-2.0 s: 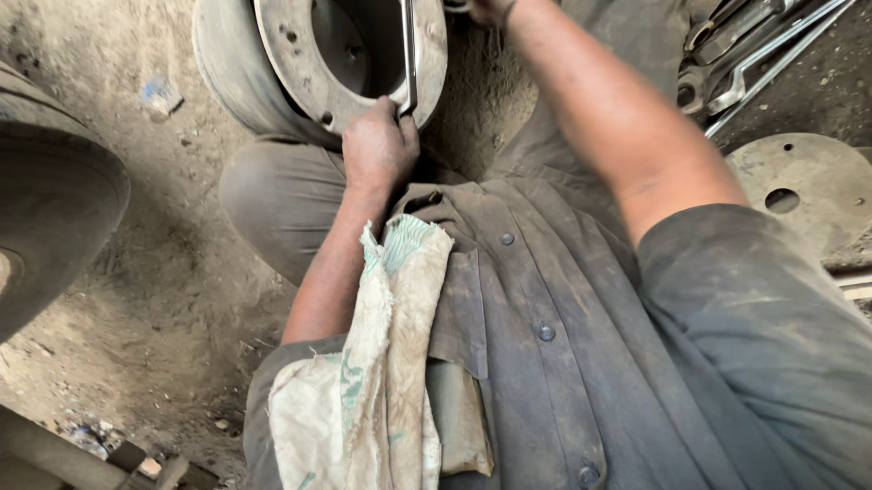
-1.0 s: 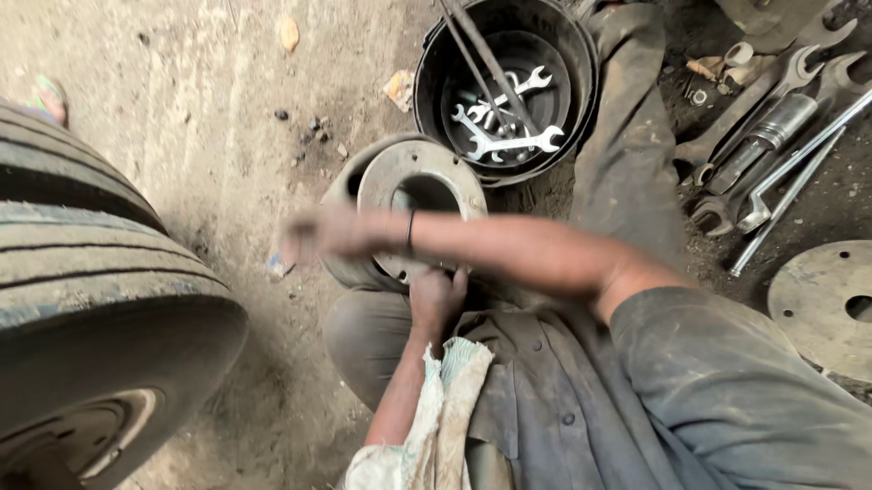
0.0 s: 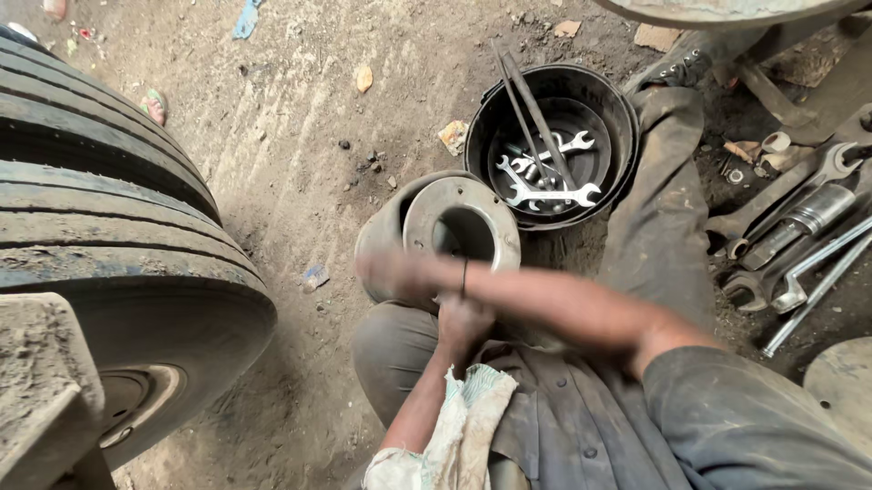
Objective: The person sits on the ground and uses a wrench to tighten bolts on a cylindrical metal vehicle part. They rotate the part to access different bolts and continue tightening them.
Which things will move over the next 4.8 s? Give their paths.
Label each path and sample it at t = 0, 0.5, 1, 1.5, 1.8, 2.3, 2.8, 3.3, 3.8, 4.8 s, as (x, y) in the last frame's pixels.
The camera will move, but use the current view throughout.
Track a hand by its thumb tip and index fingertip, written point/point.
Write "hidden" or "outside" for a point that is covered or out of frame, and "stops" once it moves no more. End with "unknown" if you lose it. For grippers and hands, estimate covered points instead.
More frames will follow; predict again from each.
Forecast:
long silver ring wrench: (409, 289) (491, 221) (464, 233) (462, 234) (462, 237) (456, 242) (430, 284) (485, 221) (426, 294) (475, 219)
right hand: (379, 252)/(382, 265) (489, 137)/(487, 151) (433, 184)/(427, 188) (435, 158)/(430, 178) (432, 192)/(430, 207) (432, 203)/(428, 218) (416, 276)/(415, 286) (474, 204)/(463, 205) (417, 278)/(413, 276) (469, 203)/(458, 204)

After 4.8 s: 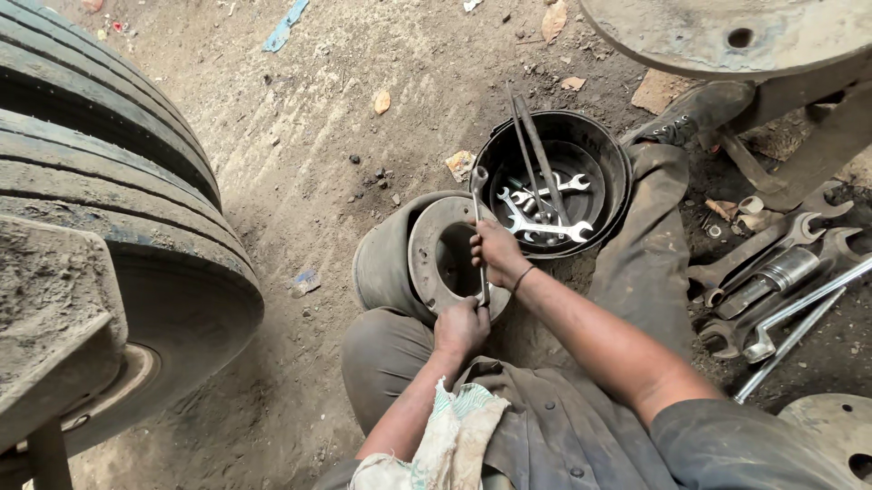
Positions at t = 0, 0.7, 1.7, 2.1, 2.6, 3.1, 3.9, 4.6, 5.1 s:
long silver ring wrench: (480, 237) (489, 240) (456, 256) (474, 247) (415, 299) (489, 243) (463, 257) (434, 304) (478, 240)
right hand: (475, 222)/(465, 221) (484, 224)/(477, 221) (448, 245)/(438, 241) (473, 224)/(463, 224) (431, 287)/(423, 289) (485, 236)/(477, 232) (458, 252)/(446, 248) (436, 291)/(430, 295) (471, 233)/(461, 236)

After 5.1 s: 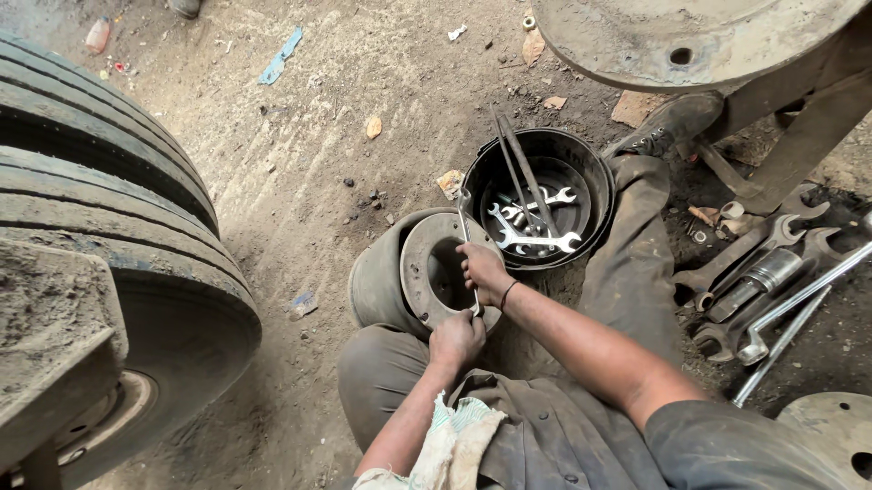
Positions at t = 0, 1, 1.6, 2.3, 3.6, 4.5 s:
long silver ring wrench: (469, 253) (434, 278) (510, 268) (487, 245) (408, 332) (452, 369)
left hand: (477, 319)/(472, 320) (479, 327)/(467, 322) (469, 323)/(467, 322) (471, 318)/(468, 316) (418, 324)/(413, 312) (421, 435)/(426, 424)
right hand: (461, 247)/(452, 250) (437, 283)/(428, 291) (509, 277)/(504, 285) (484, 255)/(477, 256) (425, 350)/(424, 325) (476, 318)/(464, 317)

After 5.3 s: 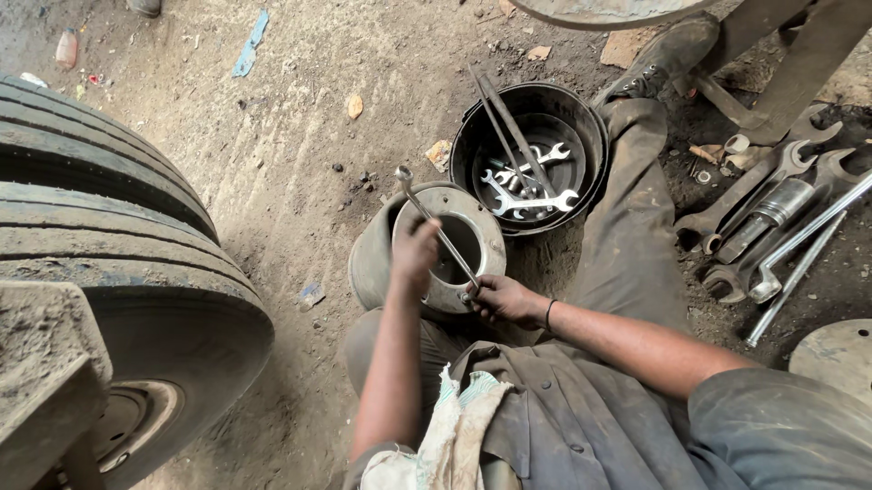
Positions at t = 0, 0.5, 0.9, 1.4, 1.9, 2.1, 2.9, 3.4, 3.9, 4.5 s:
long silver ring wrench: (441, 235) (435, 347) (362, 317) (335, 293) (327, 295) (326, 293) (328, 291) stops
grey cylindrical air spring with metal flange: (431, 250) (429, 250) (435, 262) (414, 240) (422, 249) stops
steel hex bolt: (466, 297) (466, 297) (462, 290) (458, 281) (452, 278) (448, 277) (447, 275) (454, 275) stops
left hand: (433, 223)/(434, 217) (426, 345)/(440, 342) (329, 319)/(359, 315) (292, 310)/(318, 302) (294, 302)/(321, 295) (294, 302)/(322, 296) stops
right hand: (472, 290)/(468, 296) (477, 296)/(466, 296) (467, 299)/(486, 309) (451, 291)/(470, 282) (451, 282)/(463, 272) (451, 279)/(461, 270) stops

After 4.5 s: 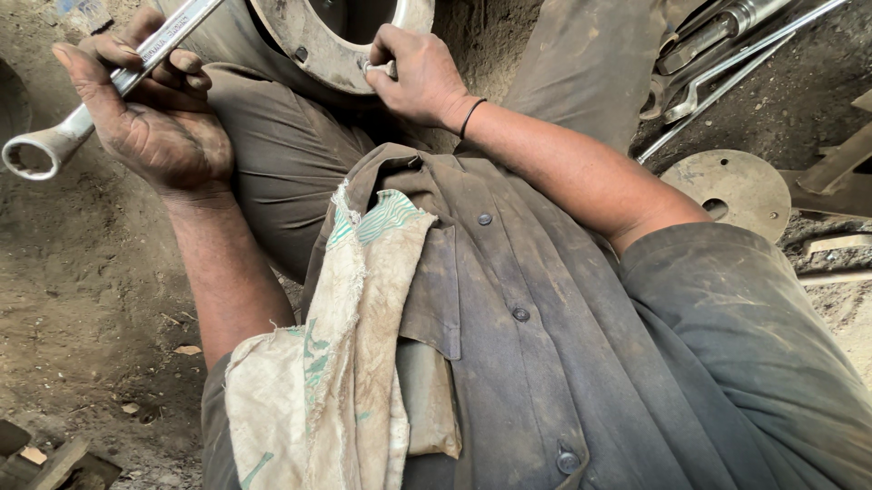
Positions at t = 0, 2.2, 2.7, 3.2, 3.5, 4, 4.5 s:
long silver ring wrench: (144, 60) (329, 14) outside outside (476, 74) (435, 33) (99, 46)
grey cylindrical air spring with metal flange: (322, 24) (322, 24) outside outside (344, 7) (345, 5) (344, 44)
left hand: (57, 68)/(133, 68) outside outside outside (464, 133)/(436, 136) (409, 109)/(381, 126) (137, 76)/(140, 104)

